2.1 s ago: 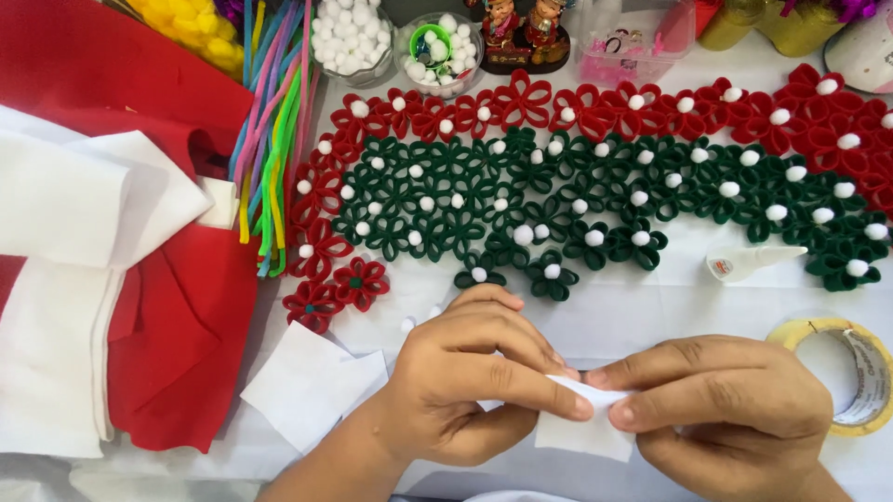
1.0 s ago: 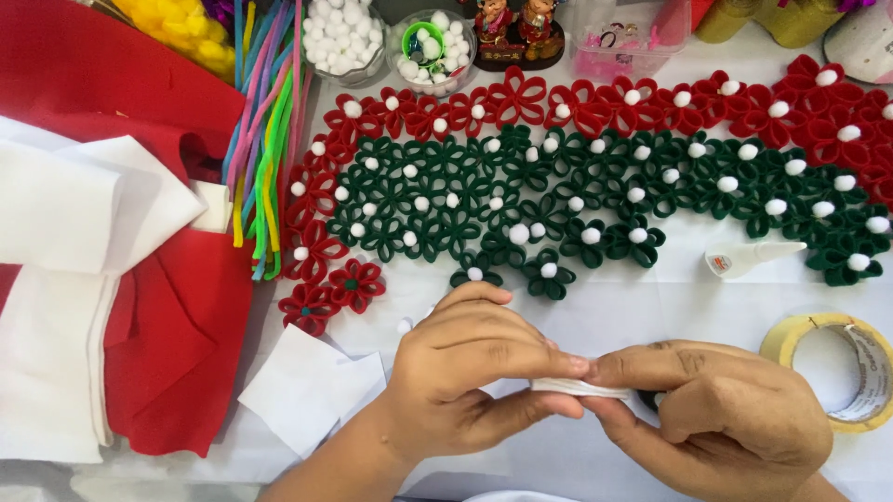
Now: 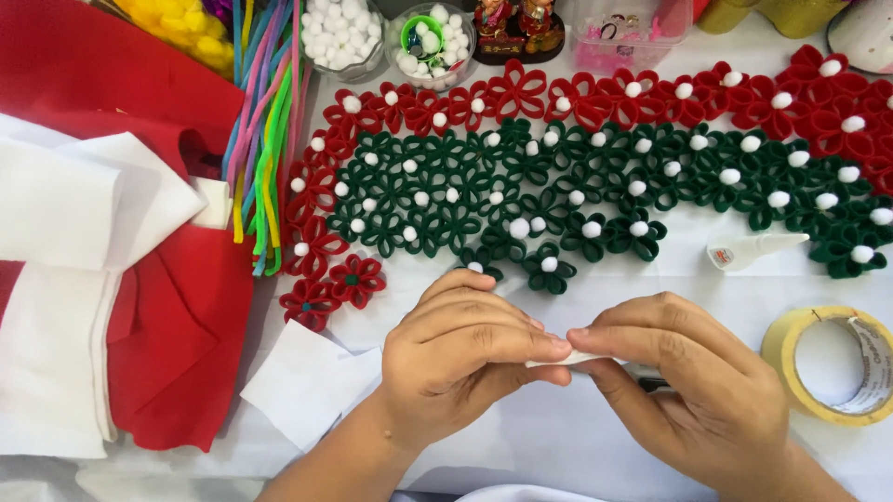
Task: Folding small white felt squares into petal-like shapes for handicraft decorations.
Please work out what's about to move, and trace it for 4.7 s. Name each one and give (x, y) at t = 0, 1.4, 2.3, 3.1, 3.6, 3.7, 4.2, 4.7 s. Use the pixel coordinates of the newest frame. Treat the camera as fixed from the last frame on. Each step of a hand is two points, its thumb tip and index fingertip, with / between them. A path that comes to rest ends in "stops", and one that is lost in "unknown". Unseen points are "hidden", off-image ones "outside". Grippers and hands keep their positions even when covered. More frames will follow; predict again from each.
small white felt square: (575, 358) (589, 332) (575, 312) (557, 373) (563, 377) (564, 383) (574, 380) (564, 386)
left hand: (564, 377)/(556, 352) (572, 403)/(560, 357) (550, 335)/(555, 319) (564, 392)/(549, 353) (566, 382)/(544, 354) (568, 383)/(547, 360) (580, 385)/(561, 386) (579, 389)/(565, 410)
right hand: (587, 362)/(583, 333) (605, 376)/(636, 327) (595, 333)/(589, 310) (570, 381)/(570, 363) (561, 374)/(560, 354) (560, 382)/(558, 360) (562, 382)/(557, 368) (563, 391)/(559, 374)

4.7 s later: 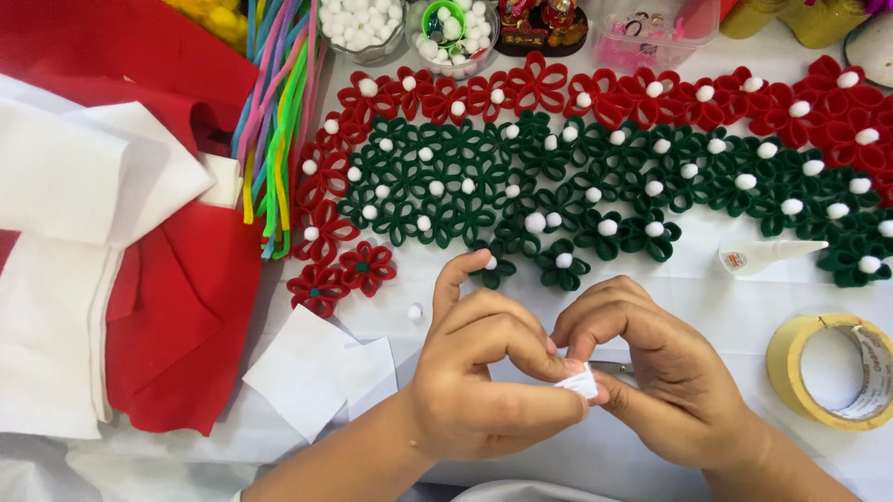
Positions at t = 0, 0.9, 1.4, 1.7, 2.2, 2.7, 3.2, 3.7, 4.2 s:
small white felt square: (579, 382) (584, 385) (587, 379) (582, 352) (592, 337) (601, 351) (594, 387) (590, 392) (588, 334)
left hand: (594, 386)/(582, 406) (596, 384)/(574, 391) (606, 397)/(558, 341) (595, 404)/(547, 339) (581, 381)/(561, 344) (567, 360)/(590, 331) (543, 373)/(580, 362) (589, 423)/(573, 367) (578, 354)/(579, 324)
right hand: (577, 387)/(572, 369) (576, 389)/(573, 373) (591, 379)/(593, 355) (598, 382)/(590, 356) (609, 379)/(623, 327) (623, 359)/(616, 327) (649, 389)/(630, 377) (627, 415)/(617, 381) (602, 357)/(605, 324)

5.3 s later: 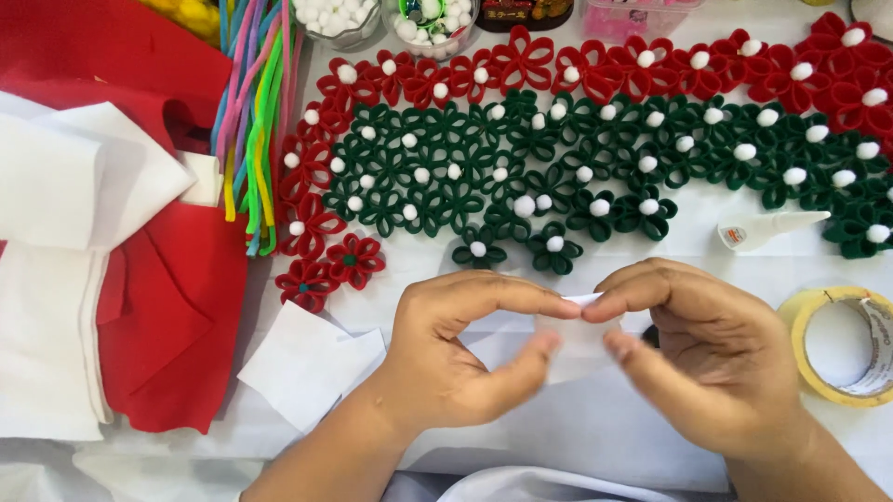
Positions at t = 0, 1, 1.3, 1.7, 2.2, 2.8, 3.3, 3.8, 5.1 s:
small white felt square: (579, 332) (588, 320) (586, 314) (589, 320) (588, 319) (572, 311) (600, 298) (593, 283) (584, 317)
left hand: (543, 351)/(564, 313) (570, 328)/(571, 303) (571, 332)/(567, 307) (576, 341)/(568, 314) (575, 337)/(566, 306) (583, 351)/(589, 361) (577, 356)/(536, 296) (557, 323)/(566, 303) (567, 332)/(565, 314)
right hand: (616, 348)/(599, 318) (594, 339)/(601, 307) (598, 329)/(601, 304) (611, 336)/(604, 305) (607, 344)/(604, 316) (608, 366)/(626, 289) (633, 353)/(730, 346) (605, 337)/(612, 310) (595, 345)/(592, 313)

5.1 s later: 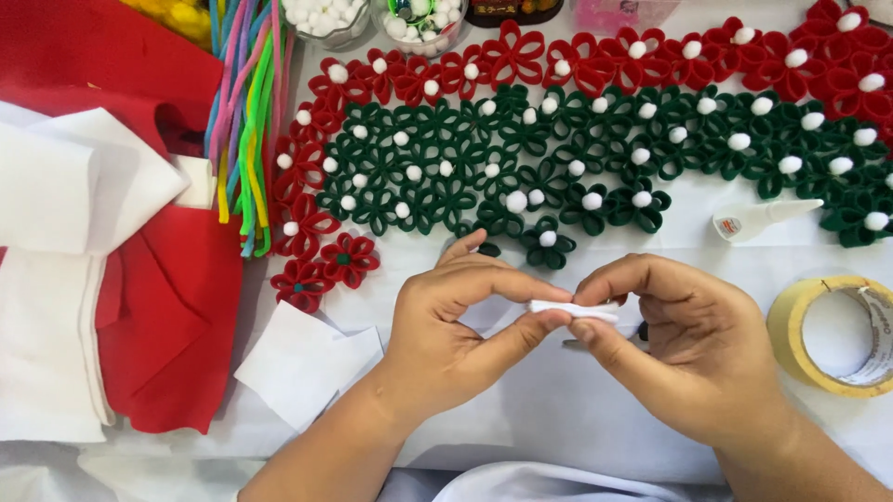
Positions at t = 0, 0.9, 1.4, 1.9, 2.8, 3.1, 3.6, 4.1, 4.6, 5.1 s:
small white felt square: (575, 311) (575, 292) (560, 295) (566, 311) (567, 331) (556, 340) (569, 367) (571, 377) (568, 398) (576, 397)
left hand: (557, 326)/(555, 307) (482, 318)/(533, 250) (526, 318)/(533, 293) (531, 323)/(550, 296) (556, 361)/(497, 338) (563, 363)/(519, 321) (585, 385)/(536, 334) (601, 406)/(548, 336) (594, 397)/(556, 375) (589, 409)/(558, 401)
right hand: (587, 339)/(583, 306) (597, 318)/(587, 315) (586, 349)/(582, 299) (606, 310)/(591, 288) (588, 356)/(635, 345) (583, 352)/(636, 335) (578, 364)/(579, 341) (575, 375)/(582, 351) (570, 385)/(574, 363) (571, 386)/(575, 365)

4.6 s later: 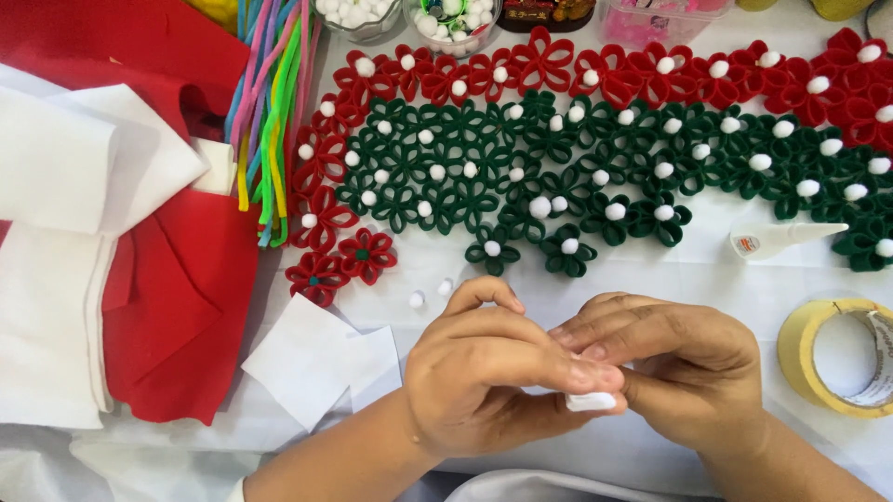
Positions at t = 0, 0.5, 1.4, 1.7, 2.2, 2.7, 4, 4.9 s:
small white felt square: (592, 400) (600, 400) (590, 394) (599, 398) (629, 342) (793, 332) outside outside
left hand: (619, 401)/(588, 377) (614, 412)/(588, 403) (593, 400)/(587, 417) (611, 400)/(579, 390) (595, 422)/(564, 277) unknown
right hand: (591, 387)/(597, 366) (591, 389)/(598, 368) (588, 383)/(593, 366) (596, 381)/(604, 363) (628, 351)/(672, 353) (756, 399)/(826, 385) outside outside

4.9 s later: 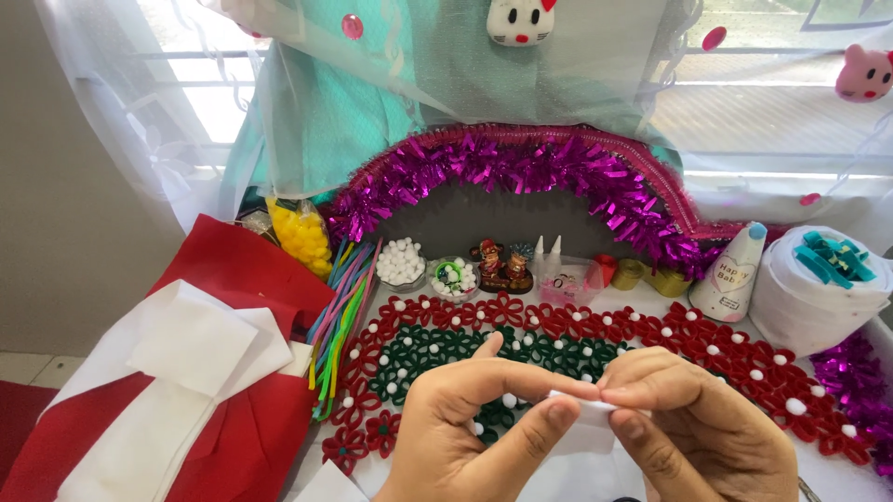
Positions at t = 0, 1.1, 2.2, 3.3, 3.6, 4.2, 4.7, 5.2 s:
small white felt square: (589, 410) (611, 434) (601, 423) (602, 367) (587, 370) (586, 380) (643, 440) (627, 424)
left hand: (566, 411)/(574, 408) (589, 455)/(576, 444) (596, 453)/(620, 471) (587, 439)/(589, 419) (582, 427)/(579, 407) (585, 397)/(583, 402) (597, 465)/(589, 472) (585, 454)/(585, 400)
right hand: (617, 420)/(613, 411) (614, 457)/(625, 444) (635, 485)/(634, 465) (624, 451)/(630, 409) (625, 435)/(630, 394) (632, 437)/(629, 404) (654, 479)/(726, 482) (633, 457)/(660, 377)

